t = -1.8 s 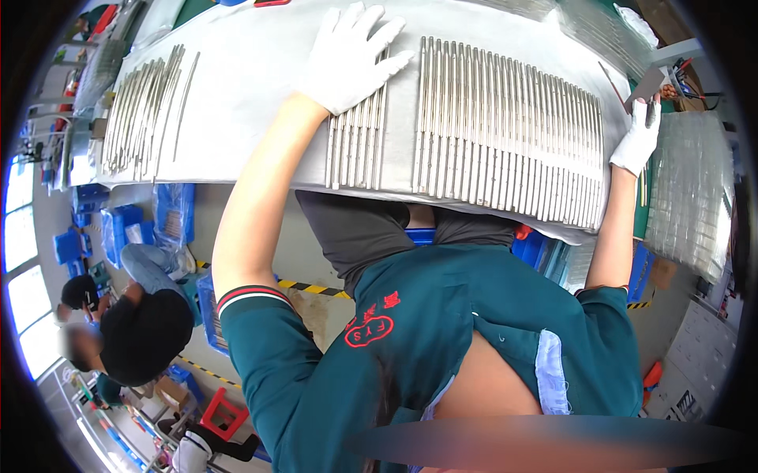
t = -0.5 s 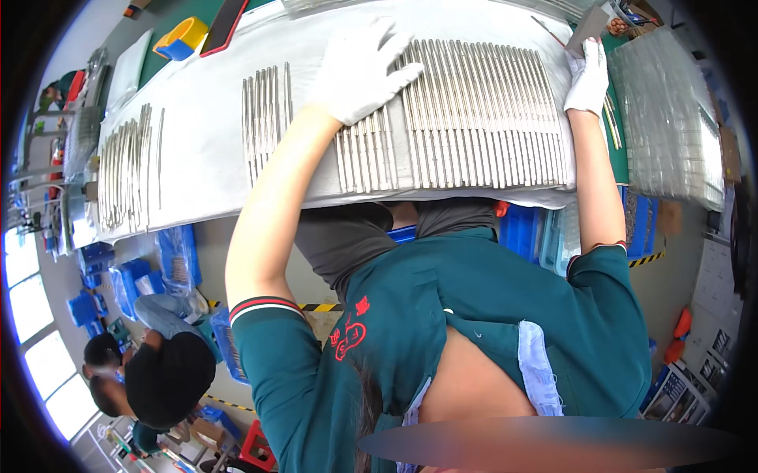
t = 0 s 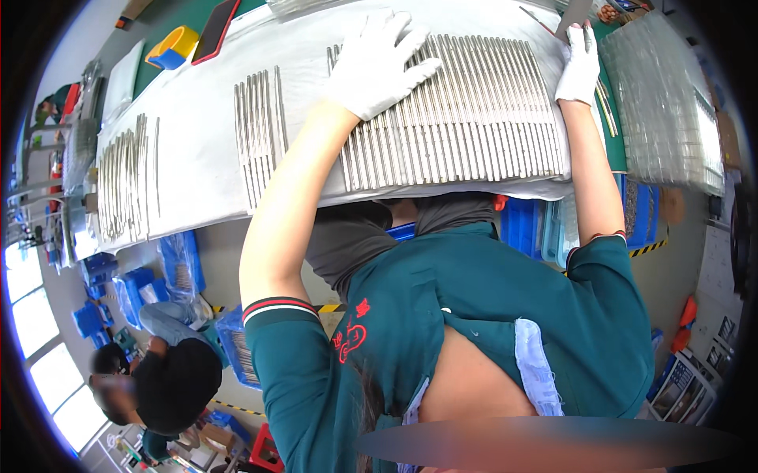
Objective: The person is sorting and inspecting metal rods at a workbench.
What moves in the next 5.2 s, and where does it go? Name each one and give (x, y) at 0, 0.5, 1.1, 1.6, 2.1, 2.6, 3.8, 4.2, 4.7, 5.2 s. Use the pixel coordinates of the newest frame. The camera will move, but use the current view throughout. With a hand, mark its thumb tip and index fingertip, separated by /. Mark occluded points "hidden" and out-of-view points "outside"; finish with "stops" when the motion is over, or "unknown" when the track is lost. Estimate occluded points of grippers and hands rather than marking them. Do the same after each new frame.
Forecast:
dark gray sanding block: (576, 17) (572, 29) (567, 26) (571, 21) (562, 15) (425, 94) (411, 75) (447, 138) (429, 151) (476, 112)
single metal rod: hidden hidden (411, 114) (411, 114) (411, 114) (414, 135) (418, 119) (410, 111) (413, 115) (422, 128)
smaller bunch of metal rods: (310, 123) (299, 125) (280, 130) (277, 131) (286, 132) stops
larger bunch of metal rods: (468, 111) (479, 110) (481, 111) (483, 120) stops
single metal rod: hidden hidden (386, 134) (378, 115) stops
left hand: (434, 66)/(421, 26) (425, 62)/(411, 24) (403, 85)/(400, 46) (374, 112)/(348, 78) (430, 223)/(436, 200) (431, 164)/(446, 183) (443, 180)/(456, 194) (441, 183)/(456, 206) (445, 188)/(458, 214) (439, 189)/(461, 211)
right hand: (568, 36)/(573, 22) (580, 26)/(580, 19) (573, 27)/(579, 19) (579, 30)/(581, 19) (561, 27)/(574, 12) (453, 121)/(426, 89) (433, 106)/(411, 54) (486, 169)/(448, 145) (475, 174)/(440, 149) (505, 150)/(478, 119)

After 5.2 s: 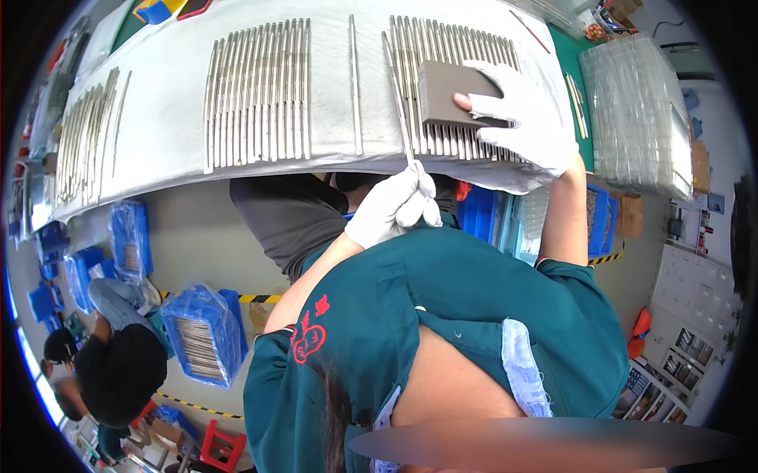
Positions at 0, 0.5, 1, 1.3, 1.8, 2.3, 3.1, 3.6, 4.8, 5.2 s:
dark gray sanding block: (454, 95) (393, 116) (467, 87) (456, 97) (417, 124) (477, 89) (392, 137) (433, 112) (508, 37) (503, 36)
single metal rod: (399, 101) (385, 79) (393, 101) (393, 101) (391, 87) (391, 103) (396, 96) (393, 99) (389, 89) (389, 89)
smaller bunch of metal rods: (257, 93) (257, 93) (257, 93) (257, 93) (257, 93) (257, 93) (257, 93) (257, 93) (258, 95) (310, 90)
left hand: (407, 166)/(429, 190) (408, 170)/(426, 197) (400, 193)/(424, 194) (394, 200)/(408, 202) (393, 170)/(411, 189) (394, 182)/(382, 188) (415, 172)/(414, 198) (399, 166)/(405, 190) (243, 76)/(211, 72) (293, 72)/(252, 63)
right hand: (478, 134)/(455, 101) (438, 145)/(404, 117) (489, 127)/(474, 92) (477, 136)/(458, 99) (453, 158)/(420, 132) (494, 135)/(486, 91) (433, 165)/(396, 144) (465, 141)/(436, 112) (507, 65)/(527, 34) (499, 64)/(518, 32)

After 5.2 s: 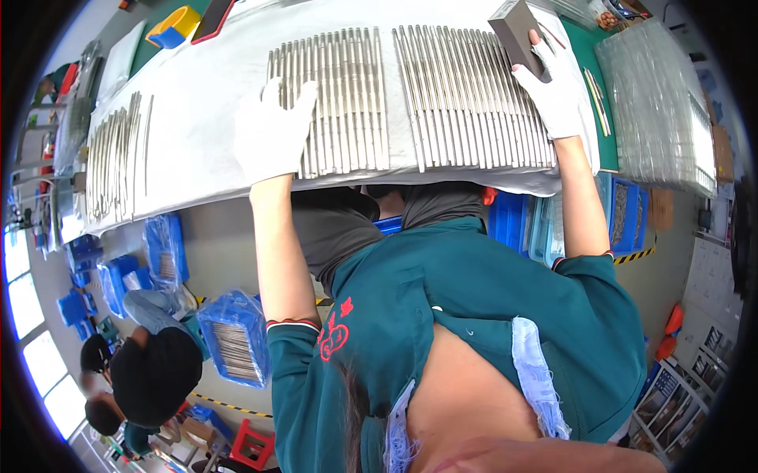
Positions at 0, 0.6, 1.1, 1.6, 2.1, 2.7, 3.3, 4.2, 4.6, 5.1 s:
dark gray sanding block: (516, 35) (563, 29) (573, 35) (573, 36) (581, 37) (587, 38) (587, 39) (583, 39) stops
smaller bunch of metal rods: (332, 104) (336, 108) (337, 110) (338, 117) (323, 116) (319, 116) (311, 111) (283, 112) (273, 105) (273, 105)
left hand: (313, 89)/(272, 82) (306, 56)/(291, 38) (305, 56)/(306, 35) (362, 39)/(351, 21) (314, 32)/(299, 10) (357, 51)/(350, 25) (398, 42)/(387, 16) (381, 40)/(372, 7) (416, 59)/(422, 33) (417, 63)/(415, 29)
right hand: (515, 65)/(530, 29) (548, 49)/(574, 31) (558, 53)/(584, 37) (560, 52)/(583, 36) (567, 53)/(587, 39) (573, 54)/(597, 42) (571, 55)/(596, 43) (566, 53)/(594, 41) (570, 58)/(593, 46) (567, 58)/(589, 44)

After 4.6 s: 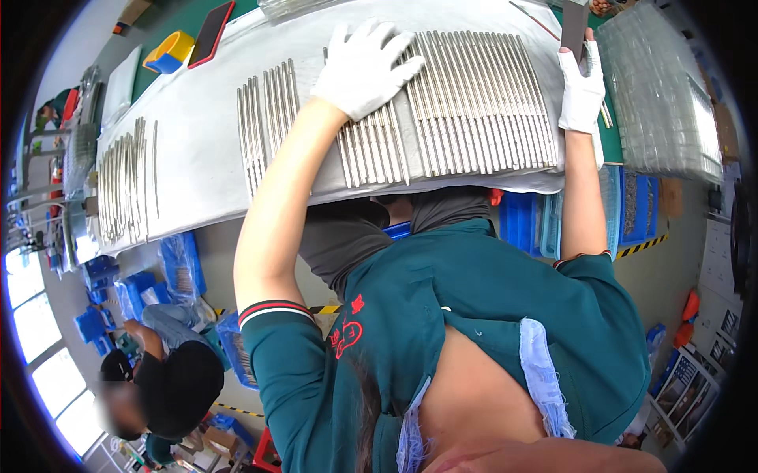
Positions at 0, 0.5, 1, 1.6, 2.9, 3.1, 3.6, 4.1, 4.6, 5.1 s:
dark gray sanding block: (573, 26) (569, 25) (565, 40) (569, 43) (565, 47) (564, 45) (566, 46) (574, 41) (559, 31) (542, 58)
smaller bunch of metal rods: (272, 124) (272, 124) (264, 129) (293, 121) (293, 121) (293, 121) (293, 121) (293, 121) (293, 121) (292, 129)
larger bunch of metal rods: (459, 104) (457, 104) (452, 110) (473, 108) (465, 109) (474, 105) (461, 109) (459, 107) (433, 106) (423, 105)
left hand: (408, 65)/(411, 38) (409, 69)/(403, 35) (378, 74)/(368, 39) (468, 75)/(465, 38) (429, 73)/(423, 38) (505, 94)/(507, 59) (472, 96)/(467, 51) (538, 130)/(537, 95) (458, 200)/(445, 143) (275, 118)/(241, 115)
right hand: (564, 48)/(586, 32) (560, 48)/(581, 30) (549, 53)/(575, 31) (552, 57)/(578, 34) (542, 54)/(574, 31) (541, 55)/(573, 33) (538, 56)/(573, 33) (556, 58)/(582, 38) (544, 56)/(574, 32) (433, 156)/(409, 105)

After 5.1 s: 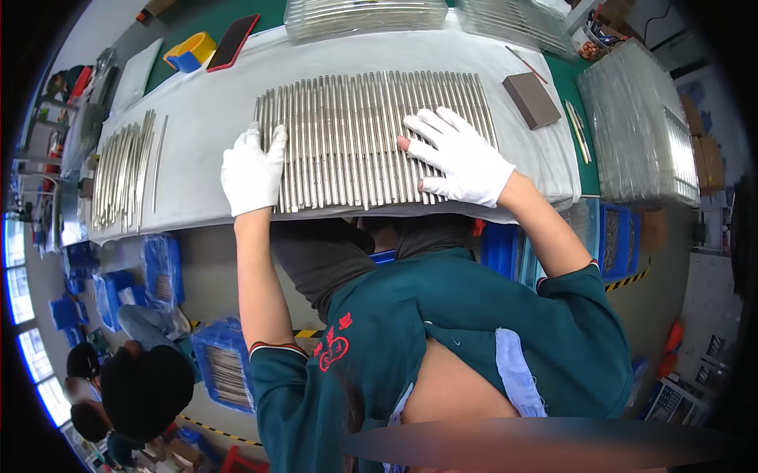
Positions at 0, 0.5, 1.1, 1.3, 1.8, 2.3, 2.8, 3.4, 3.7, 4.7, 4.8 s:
dark gray sanding block: (531, 101) (531, 101) (531, 101) (531, 101) (531, 101) (529, 95) (542, 26) (554, 48) (553, 48) (548, 40) (548, 40)
smaller bunch of metal rods: (298, 144) (302, 144) (305, 137) (302, 142) (301, 138) (302, 143) (304, 143) (299, 137) (288, 144) (265, 147) (261, 147)
larger bunch of metal rods: (420, 136) (423, 136) (434, 129) (434, 128) (430, 129) (434, 134) stops
left hand: (284, 132)/(251, 124) (292, 128)/(263, 122) (387, 190)/(357, 141) (394, 202)/(371, 140) (377, 208)/(347, 148) (325, 208)/(296, 156) (327, 207)/(297, 159) (347, 170)/(314, 127) (313, 169)/(279, 135) (379, 171)/(351, 121) (399, 177)/(379, 124)
right hand: (424, 184)/(408, 135) (467, 172)/(458, 122) (404, 218)/(390, 161) (389, 205)/(387, 149) (423, 191)/(421, 128) (527, 115)/(548, 89) (538, 45)/(562, 34) (563, 60)/(561, 56) (563, 61)/(558, 55) (554, 56)/(556, 52) (553, 55)/(555, 51)

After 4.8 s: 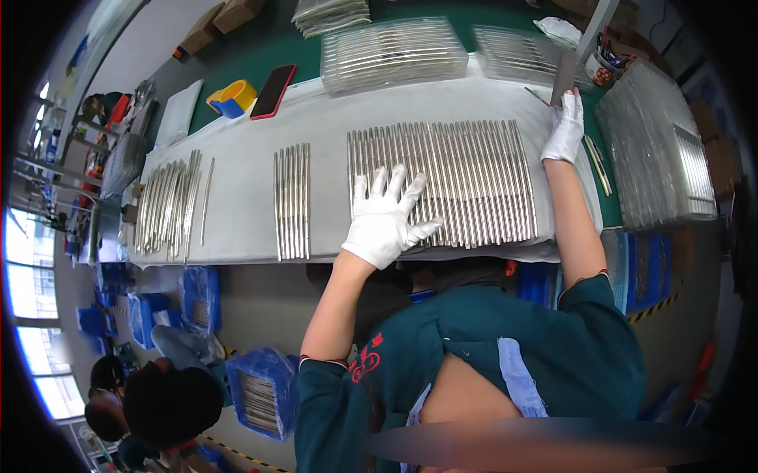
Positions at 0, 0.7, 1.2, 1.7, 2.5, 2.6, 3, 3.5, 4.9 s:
smaller bunch of metal rods: (308, 196) (336, 192) (331, 194) (317, 194) stops
larger bunch of metal rods: (464, 182) (464, 182) (464, 182) (465, 181) (459, 183) (459, 184) (457, 183) (456, 183) (425, 184)
left hand: (434, 223)/(414, 173) (415, 223)/(384, 175) (400, 220)/(374, 177) (480, 243)/(475, 184) (473, 249)/(464, 184) (475, 248)/(466, 183) (450, 246)/(435, 184) (528, 254)/(529, 200) (470, 257)/(472, 208)

